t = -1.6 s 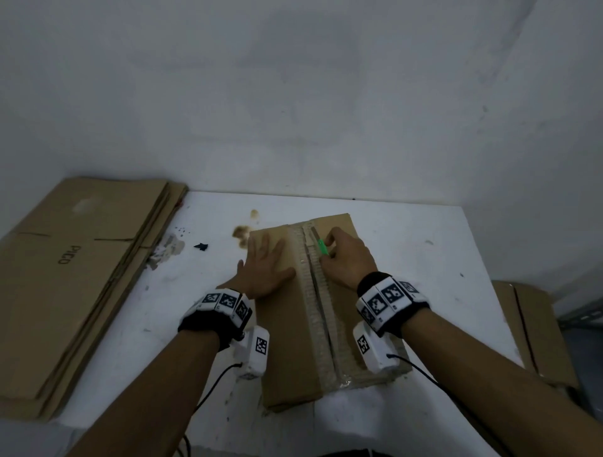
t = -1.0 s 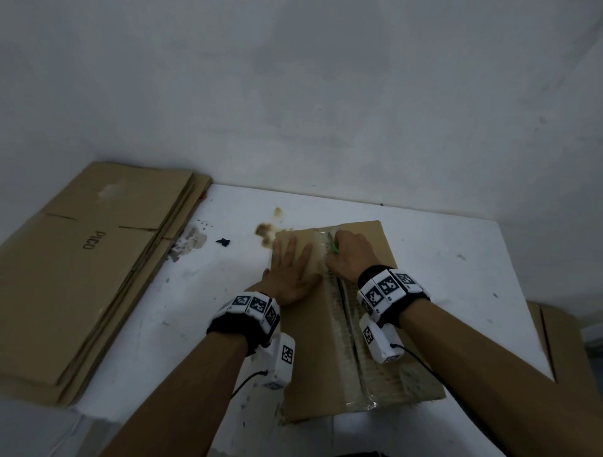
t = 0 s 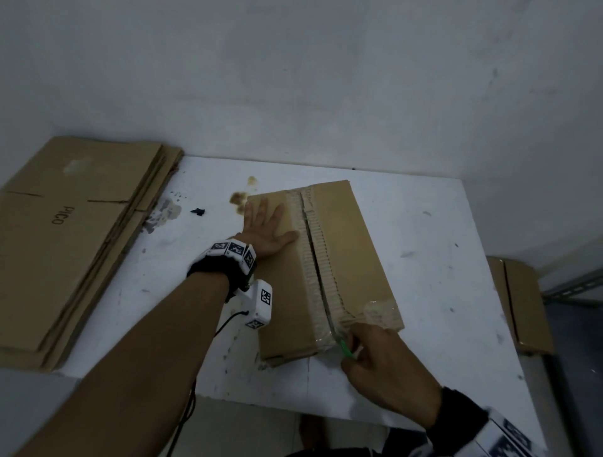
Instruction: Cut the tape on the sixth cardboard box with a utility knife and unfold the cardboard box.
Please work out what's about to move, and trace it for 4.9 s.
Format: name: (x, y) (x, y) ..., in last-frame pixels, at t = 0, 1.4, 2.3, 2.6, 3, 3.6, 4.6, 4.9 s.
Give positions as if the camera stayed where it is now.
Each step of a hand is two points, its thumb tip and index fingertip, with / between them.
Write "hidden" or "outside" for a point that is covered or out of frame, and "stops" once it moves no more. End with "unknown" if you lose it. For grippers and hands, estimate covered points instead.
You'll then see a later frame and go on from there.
brown cardboard box: (318, 270) (309, 283) (279, 261) stops
green utility knife: (346, 350) (356, 288) (366, 228) (363, 236) (374, 234) (362, 235) (382, 269) (393, 230)
left hand: (297, 235)/(278, 205) (311, 269)/(317, 208) (342, 205)/(329, 200) (352, 210)/(327, 210) (347, 208)/(329, 219) (350, 208)/(325, 221) (352, 210)/(330, 199) (308, 231)/(297, 204)
right hand: (349, 359)/(358, 360) (358, 277)/(358, 290) (373, 232)/(372, 238) (371, 243)/(369, 247) (382, 237)/(382, 244) (365, 234)/(366, 244) (393, 265)/(394, 273) (395, 230)/(401, 243)

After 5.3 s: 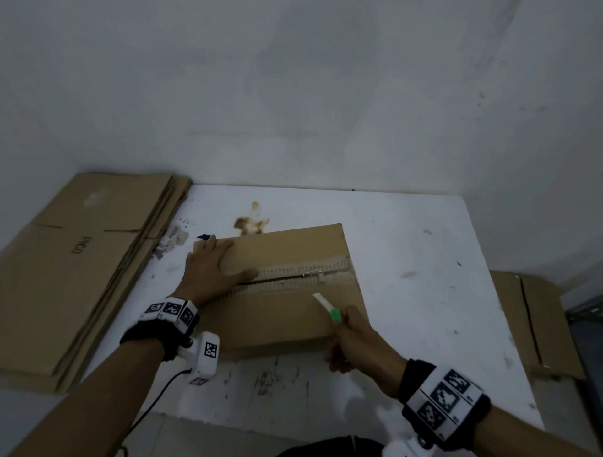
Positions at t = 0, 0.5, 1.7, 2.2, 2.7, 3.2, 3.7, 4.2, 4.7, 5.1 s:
brown cardboard box: (278, 287) (282, 273) (300, 273) (303, 269) (301, 266) stops
green utility knife: (334, 314) (353, 258) (400, 285) (375, 309) (371, 317) (382, 316) (381, 304) (385, 301) (377, 310) (380, 309)
left hand: (257, 271)/(230, 241) (247, 276)/(211, 257) (308, 317)/(301, 302) (338, 301)/(326, 249) (333, 283)/(319, 243) (311, 264)/(296, 234) (312, 267)/(292, 239) (321, 272)/(308, 239) (330, 269)/(336, 252) (331, 262)/(331, 263)
right hand: (337, 319)/(333, 325) (351, 270)/(346, 265) (395, 292)/(388, 293) (373, 312)/(371, 315) (373, 323)/(369, 331) (382, 321)/(378, 329) (381, 309)/(378, 318) (389, 310)/(384, 314) (379, 314)/(380, 329) (382, 311)/(374, 324)

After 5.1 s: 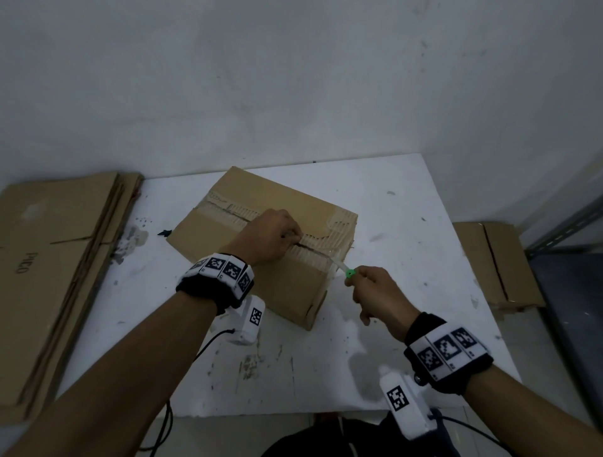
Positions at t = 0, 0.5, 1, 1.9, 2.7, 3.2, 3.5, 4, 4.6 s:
green utility knife: (350, 273) (352, 272) (348, 276) (344, 287) (340, 290) (342, 282) (345, 280) (349, 270) (349, 259)
left hand: (297, 236)/(298, 238) (312, 272)/(302, 239) (313, 281)/(301, 246) (319, 291)/(319, 247) (297, 303)/(293, 259) (309, 291)/(301, 253) (321, 258)/(309, 243) (329, 267)/(312, 248) (327, 271)/(313, 246)
right hand: (352, 276)/(346, 289) (355, 274)/(350, 287) (347, 279)/(346, 293) (343, 288)/(338, 302) (340, 289)/(336, 305) (344, 280)/(350, 295) (339, 280)/(349, 287) (341, 267)/(353, 273) (342, 258)/(352, 262)

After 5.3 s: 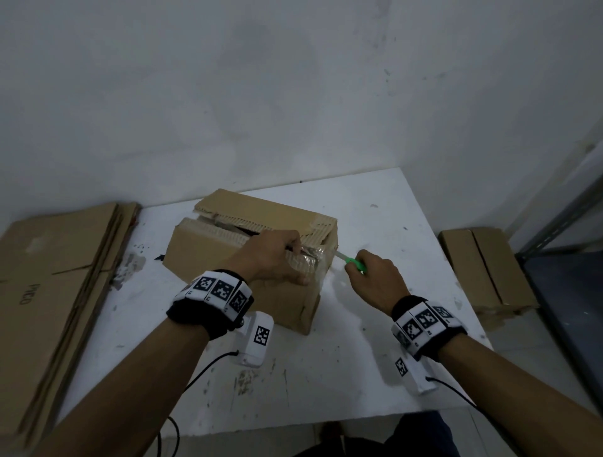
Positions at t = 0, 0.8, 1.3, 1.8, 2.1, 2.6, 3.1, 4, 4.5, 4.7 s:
brown cardboard box: (255, 253) (256, 255) (256, 255) (252, 259) (248, 265) (245, 269) (249, 267) (243, 267) (236, 273) (237, 276)
green utility knife: (354, 263) (364, 301) (365, 307) stops
left hand: (308, 282)/(294, 256) (285, 247)/(282, 224) (278, 269)/(254, 217) (237, 263)/(208, 224) (228, 267)/(204, 217) (229, 241)/(205, 222) (241, 235)/(199, 226) (185, 264)/(178, 242) (153, 316)/(130, 288) (168, 315)/(167, 288)
right hand: (350, 263)/(364, 274) (368, 305)/(371, 298) (337, 253)/(343, 248) (294, 246)/(299, 229) (279, 263)/(293, 242) (265, 275)/(296, 239) (260, 243)/(290, 239) (336, 220)/(328, 230) (329, 255)/(332, 246) (292, 266)/(313, 258)

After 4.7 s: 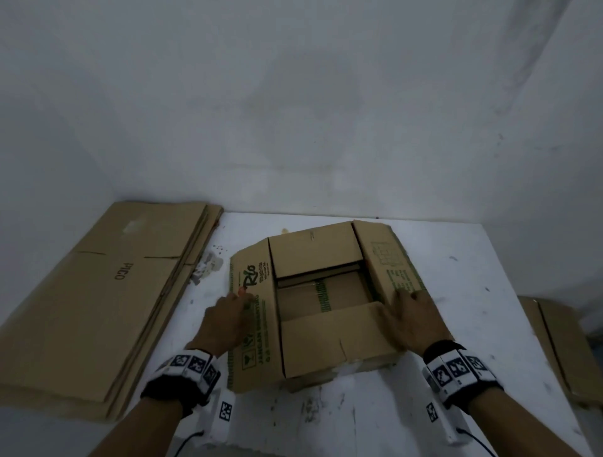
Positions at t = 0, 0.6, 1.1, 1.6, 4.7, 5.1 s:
left hand: (249, 323)/(250, 296) (294, 281)/(291, 255) (293, 272)/(302, 233) (282, 208)/(272, 209) unknown
right hand: (380, 306)/(397, 301) (323, 333)/(332, 303) (347, 335)/(352, 308) (368, 433)/(380, 385) unknown

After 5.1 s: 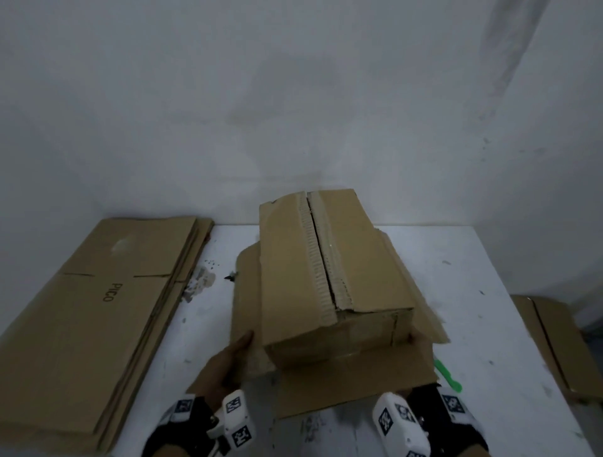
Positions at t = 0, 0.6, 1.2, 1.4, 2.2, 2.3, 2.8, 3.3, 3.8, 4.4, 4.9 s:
brown cardboard box: hidden (316, 332) (320, 337) (318, 338) (318, 328) (318, 330) (318, 330) (313, 330) (316, 349) (317, 344) (314, 327)

